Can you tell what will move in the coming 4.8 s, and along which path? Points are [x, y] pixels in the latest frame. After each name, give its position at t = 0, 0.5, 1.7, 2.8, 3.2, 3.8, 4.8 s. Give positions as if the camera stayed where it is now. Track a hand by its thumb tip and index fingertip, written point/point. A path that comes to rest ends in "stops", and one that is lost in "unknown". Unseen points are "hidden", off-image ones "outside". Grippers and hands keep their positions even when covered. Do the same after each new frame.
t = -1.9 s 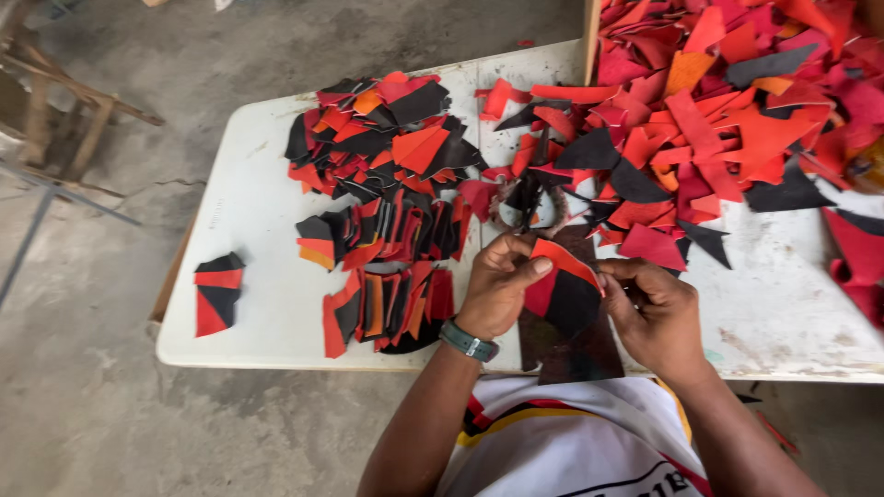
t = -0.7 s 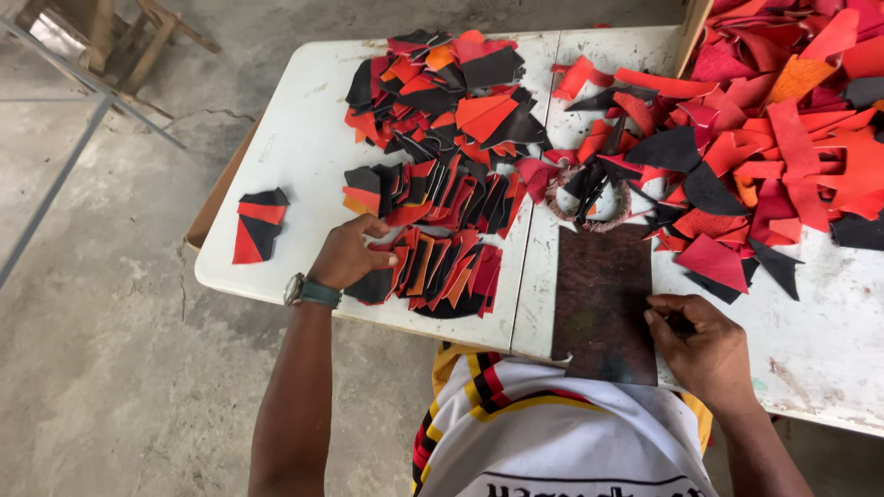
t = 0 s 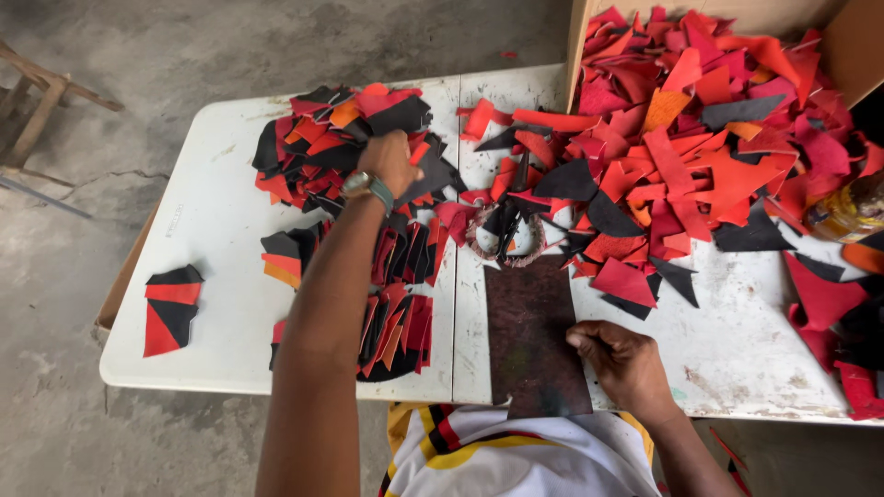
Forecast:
orange-red and black two-tone leather piece: [430, 168] [455, 235] [531, 333] [530, 332] [524, 333] [523, 333] [562, 342]
large scissors with cloth-wrapped handles: [510, 213] [520, 189] [702, 240] [668, 480] [666, 484] [664, 466] [672, 342]
left hand: [428, 179]/[406, 151] [455, 238]/[466, 216] [529, 328]/[525, 301] [526, 332]/[505, 283] [522, 331]/[504, 283] [521, 336]/[500, 283] [563, 339]/[549, 310]
right hand: [576, 341]/[577, 337] [508, 224]/[524, 205] [666, 263]/[661, 234] [643, 495]/outside outside [631, 477]/[648, 493] [610, 370]/[630, 359]

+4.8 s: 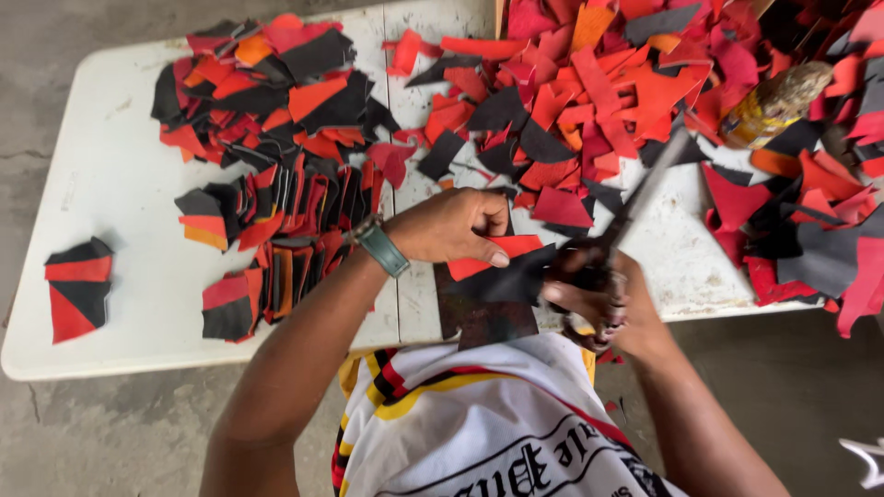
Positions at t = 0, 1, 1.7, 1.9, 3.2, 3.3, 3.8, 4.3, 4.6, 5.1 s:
orange-red and black two-tone leather piece: [503, 268] [468, 116] [468, 130] [476, 132] [486, 190] [486, 193] [466, 259] [465, 256] [461, 259] [464, 251]
large scissors with cloth-wrapped handles: [605, 255] [534, 254] [528, 252] [530, 249] [538, 246] [540, 249] [612, 216] [602, 219] stops
left hand: [503, 265]/[488, 239] [506, 167]/[487, 107] [508, 178]/[494, 120] [517, 181]/[500, 124] [516, 227]/[507, 180] [519, 229]/[508, 183] [457, 290]/[438, 250] [442, 295]/[428, 264] [442, 298]/[432, 277] [468, 277]/[471, 257]
right hand: [551, 292]/[569, 279] [505, 269]/[511, 271] [503, 262]/[510, 280] [504, 262]/[513, 281] [510, 257]/[511, 264] [510, 259]/[510, 270] [616, 250]/[635, 233] [487, 320]/[479, 279] stops

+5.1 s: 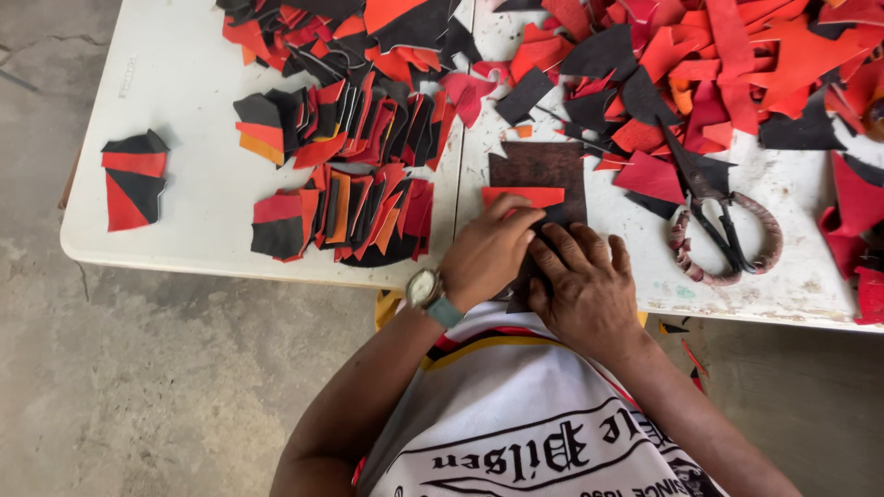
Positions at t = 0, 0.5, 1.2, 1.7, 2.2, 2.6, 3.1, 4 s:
large scissors with cloth-wrapped handles: [704, 196] [703, 199] [719, 191] [757, 194] [843, 172] [814, 206] stops
handful of red and orange leather scraps: [760, 55] [760, 55] [760, 55] [760, 55] [760, 55] [759, 47] [757, 47] outside
right hand: [537, 281]/[535, 238] [728, 216]/[740, 204] [670, 183]/[688, 145] [733, 196]/[749, 159] [758, 186]/[792, 157] [648, 89]/[726, 2] [685, 126]/[724, 28] outside

